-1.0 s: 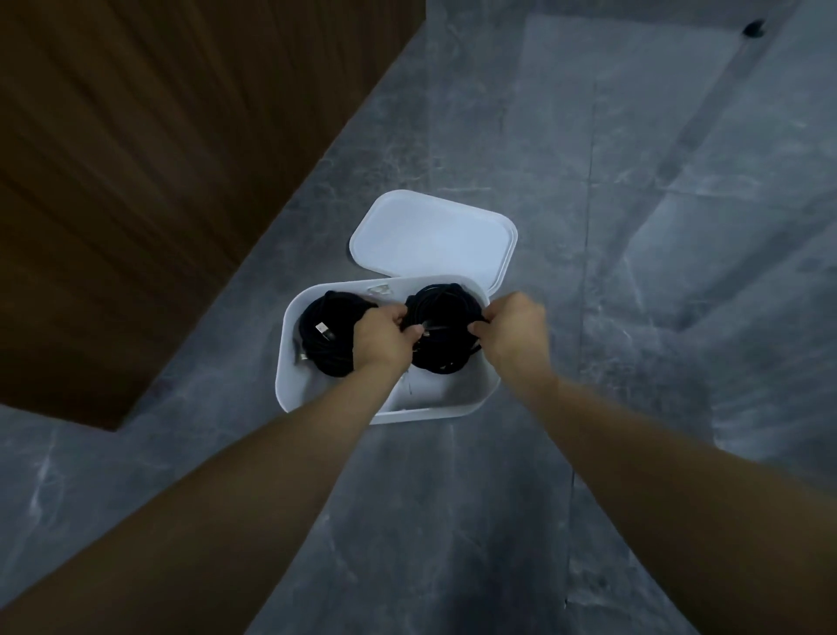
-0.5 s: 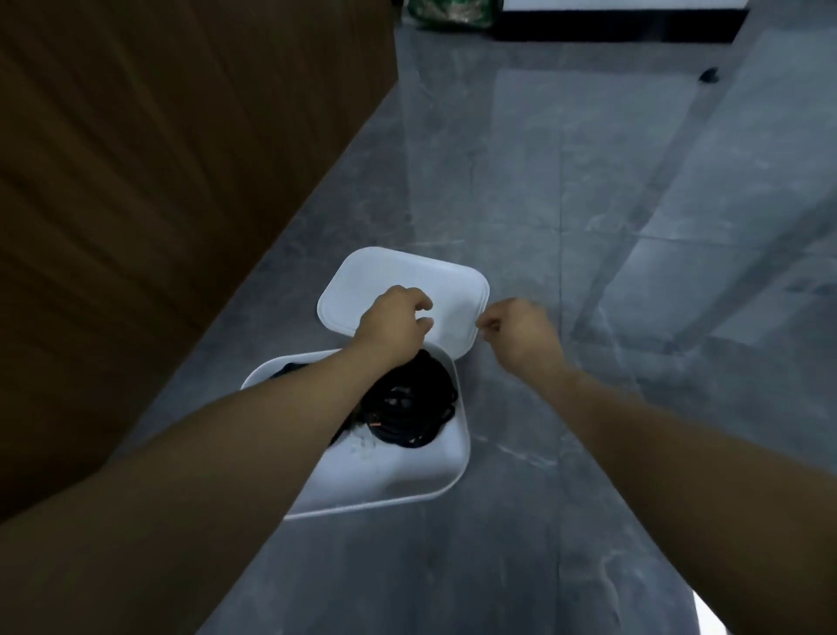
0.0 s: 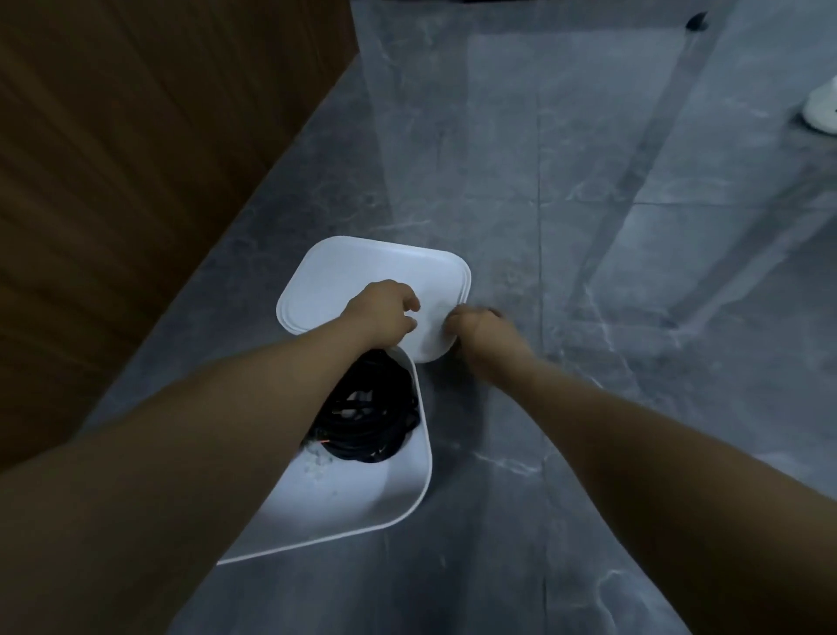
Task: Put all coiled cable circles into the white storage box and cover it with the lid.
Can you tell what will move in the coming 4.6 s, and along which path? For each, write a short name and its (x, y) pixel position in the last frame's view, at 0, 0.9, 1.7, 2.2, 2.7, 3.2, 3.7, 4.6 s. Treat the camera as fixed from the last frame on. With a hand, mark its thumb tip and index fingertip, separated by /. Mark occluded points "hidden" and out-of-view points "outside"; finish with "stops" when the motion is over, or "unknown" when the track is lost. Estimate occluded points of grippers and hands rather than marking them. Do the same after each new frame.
white box lid: (373, 291) (543, 256) (287, 369) (305, 414) (313, 427) (314, 428) (290, 435) (268, 267)
white storage box: (327, 471) (327, 471) (327, 471) (327, 471) (327, 471) (327, 471) (314, 520) (282, 334)
left hand: (413, 320)/(415, 302) (540, 241)/(546, 241) (154, 343)/(91, 288) (194, 429)/(143, 405) (207, 443)/(157, 419) (213, 449)/(152, 419) (268, 503)/(262, 436) (246, 294)/(247, 275)
right hand: (460, 337)/(452, 329) (587, 271)/(588, 242) (390, 266)/(404, 280) (398, 374)/(395, 364) (404, 401)/(411, 380) (401, 426)/(417, 370) (377, 522)/(365, 425) (323, 329)/(312, 282)

